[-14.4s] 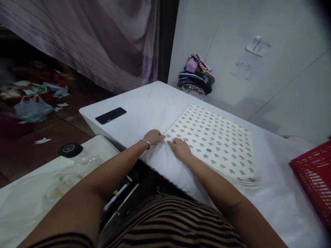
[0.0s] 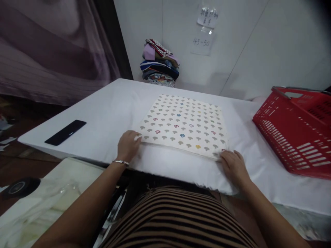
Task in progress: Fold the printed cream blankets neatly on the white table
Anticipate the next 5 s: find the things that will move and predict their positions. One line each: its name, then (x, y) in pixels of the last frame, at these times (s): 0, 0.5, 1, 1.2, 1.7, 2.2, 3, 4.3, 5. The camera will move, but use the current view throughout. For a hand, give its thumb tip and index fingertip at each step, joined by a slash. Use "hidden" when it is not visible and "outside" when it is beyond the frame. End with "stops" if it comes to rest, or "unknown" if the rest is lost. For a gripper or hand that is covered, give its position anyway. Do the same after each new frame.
left hand: (141, 138)/(141, 135) (172, 147)/(173, 147) (170, 146)/(173, 145) (170, 145)/(173, 145) (169, 144)/(174, 142) (173, 145)/(175, 145) (169, 145)/(171, 145) (129, 141)/(134, 139) (132, 139)/(130, 143)
right hand: (222, 159)/(218, 156) (194, 153)/(191, 152) (191, 152)/(186, 149) (190, 151)/(186, 148) (193, 150)/(186, 146) (186, 148)/(184, 147) (181, 150)/(178, 147) (175, 150)/(169, 147) (175, 150)/(170, 147)

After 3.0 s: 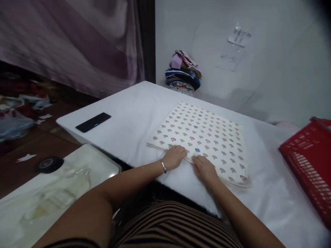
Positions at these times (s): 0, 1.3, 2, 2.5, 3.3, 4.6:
cream mushroom-print blanket: (203, 137) (203, 136) (203, 137) (204, 137) (202, 137) (194, 134)
left hand: (183, 156)/(185, 157) (145, 142)/(150, 142) (149, 141)/(146, 144) (148, 143)/(145, 144) (142, 141)/(144, 140) (165, 144)/(166, 135)
right hand: (195, 164)/(192, 161) (188, 163)/(182, 158) (188, 163)/(183, 158) (188, 163)/(183, 157) (185, 163)/(179, 160) (232, 179)/(234, 170)

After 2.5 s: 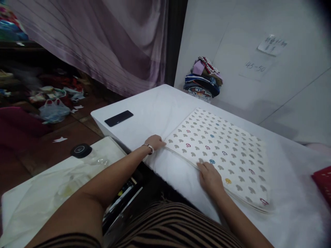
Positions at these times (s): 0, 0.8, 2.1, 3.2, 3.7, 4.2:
cream mushroom-print blanket: (221, 147) (219, 146) (210, 142) (207, 145) (206, 146) (207, 149)
left hand: (165, 144)/(161, 144) (159, 141)/(161, 140) (180, 147)/(181, 139) unknown
right hand: (202, 172)/(197, 164) (199, 171)/(193, 167) (251, 199)/(253, 189) (263, 140)/(264, 139) (258, 138)/(259, 137) (257, 137)/(258, 136)

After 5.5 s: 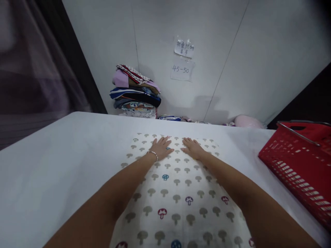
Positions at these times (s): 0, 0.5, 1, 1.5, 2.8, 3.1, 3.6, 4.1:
left hand: (174, 150)/(172, 142) (161, 144)/(156, 137) (151, 143)/(146, 136) stops
right hand: (182, 149)/(182, 141) (179, 146)/(181, 139) (167, 147)/(170, 139) (199, 145)/(202, 140) (164, 143)/(167, 136) (193, 144)/(197, 137) (219, 143)/(220, 140) (216, 139)/(216, 140)

